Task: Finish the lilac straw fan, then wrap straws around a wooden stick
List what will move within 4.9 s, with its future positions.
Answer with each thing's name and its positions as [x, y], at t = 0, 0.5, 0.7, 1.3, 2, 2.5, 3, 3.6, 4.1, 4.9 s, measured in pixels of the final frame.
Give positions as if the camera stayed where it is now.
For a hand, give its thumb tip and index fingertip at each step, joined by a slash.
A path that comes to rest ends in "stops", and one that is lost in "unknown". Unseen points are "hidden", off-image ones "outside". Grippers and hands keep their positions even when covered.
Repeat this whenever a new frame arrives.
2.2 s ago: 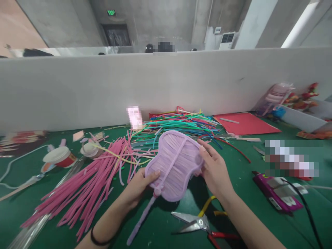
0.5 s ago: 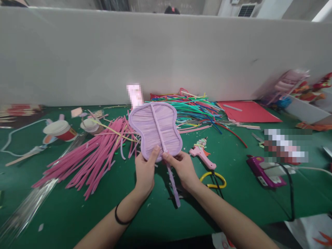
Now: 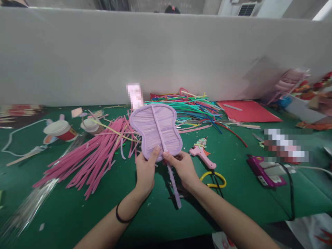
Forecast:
lilac woven fan: [157, 131] [158, 132] [157, 132] [158, 132] [160, 131] [161, 131] [153, 160] [158, 183] [157, 183] [154, 192]
short lilac pipe cleaner: hidden hidden hidden hidden hidden hidden hidden hidden [142, 153] [161, 154]
left hand: [160, 147]/[158, 143] [161, 148]/[158, 144] [160, 148]/[157, 143] [160, 148]/[158, 143] [161, 147]/[161, 145] [159, 146]/[159, 142] [152, 146]/[152, 140] [163, 166]/[166, 156] [147, 144]/[145, 145] [163, 156]/[164, 155]
right hand: [164, 154]/[164, 156] [164, 154]/[164, 156] [164, 154]/[164, 156] [164, 154]/[164, 157] [165, 153]/[164, 154] [166, 152]/[164, 153] [172, 149]/[165, 155] [172, 152]/[171, 158] [171, 153]/[171, 160] [169, 153]/[166, 153]

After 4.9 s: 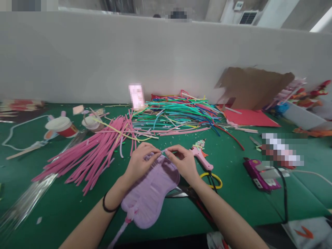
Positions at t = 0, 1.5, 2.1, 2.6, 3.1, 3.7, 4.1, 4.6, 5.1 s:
short lilac pipe cleaner: [160, 153] [165, 153] [154, 152] [157, 152] [156, 149] [158, 151] [159, 150] stops
right hand: [167, 152]/[165, 152] [174, 149]/[175, 151] [162, 159]/[164, 160] [168, 152]/[169, 155] [164, 154]/[164, 155] [168, 150]/[169, 153] [165, 160]/[166, 162] [165, 151]/[165, 151] [166, 153]/[166, 156]

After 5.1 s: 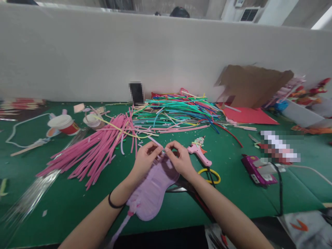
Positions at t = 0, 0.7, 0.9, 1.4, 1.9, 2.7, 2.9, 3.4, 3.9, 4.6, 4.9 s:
short lilac pipe cleaner: [158, 145] [157, 144] [158, 144] [161, 148] [159, 146] [160, 146] [161, 145] [164, 148] [161, 150] stops
right hand: [166, 149]/[166, 152] [165, 148]/[164, 149] [167, 148]/[166, 151] [166, 156]/[165, 158] [164, 152]/[166, 156] [163, 152]/[163, 155] [165, 151]/[165, 154] [171, 144]/[170, 149] [164, 153]/[165, 158] [167, 147]/[168, 152] [161, 156]/[164, 160]

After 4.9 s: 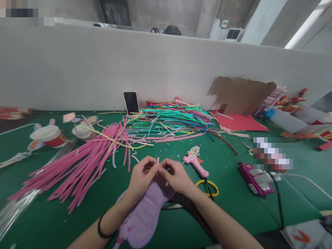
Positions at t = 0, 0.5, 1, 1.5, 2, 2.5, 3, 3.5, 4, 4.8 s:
right hand: [156, 168]/[159, 173] [160, 162]/[160, 167] [157, 171]/[158, 174] [163, 160]/[163, 162] [158, 166]/[160, 166] [161, 161]/[161, 165] [159, 165]/[161, 169] [159, 169]/[160, 170] [162, 160]/[162, 165] [162, 162]/[163, 166]

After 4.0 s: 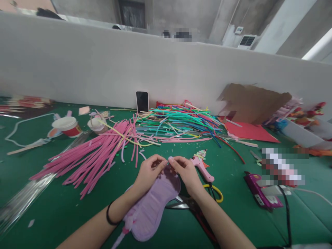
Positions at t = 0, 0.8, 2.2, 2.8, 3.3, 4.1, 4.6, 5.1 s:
short lilac pipe cleaner: [169, 160] [166, 159] [159, 159] [160, 154] [160, 163] stops
left hand: [168, 162]/[166, 166] [165, 159]/[163, 164] [160, 157]/[157, 162] [160, 155]/[158, 155] [159, 162]/[157, 165] stops
right hand: [170, 159]/[168, 164] [170, 161]/[169, 165] [159, 159]/[161, 164] [161, 155]/[161, 158] [161, 164]/[160, 166] [162, 162]/[161, 166] [161, 162]/[160, 166] [160, 163]/[161, 169]

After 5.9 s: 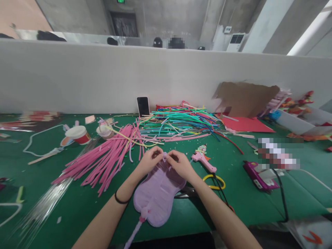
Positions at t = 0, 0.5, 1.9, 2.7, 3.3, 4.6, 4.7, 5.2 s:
short lilac pipe cleaner: [164, 155] [161, 149] [165, 155] [159, 149] stops
pink hot glue gun: [203, 160] [203, 160] [193, 147] [195, 158] stops
left hand: [165, 155]/[164, 155] [163, 150]/[164, 145] [166, 153]/[164, 152] [160, 148]/[158, 148] [160, 149]/[158, 148] [162, 150]/[157, 153] stops
right hand: [165, 156]/[166, 161] [180, 145]/[178, 149] [192, 150]/[187, 153] [186, 167]/[189, 170] [188, 168]/[193, 171] stops

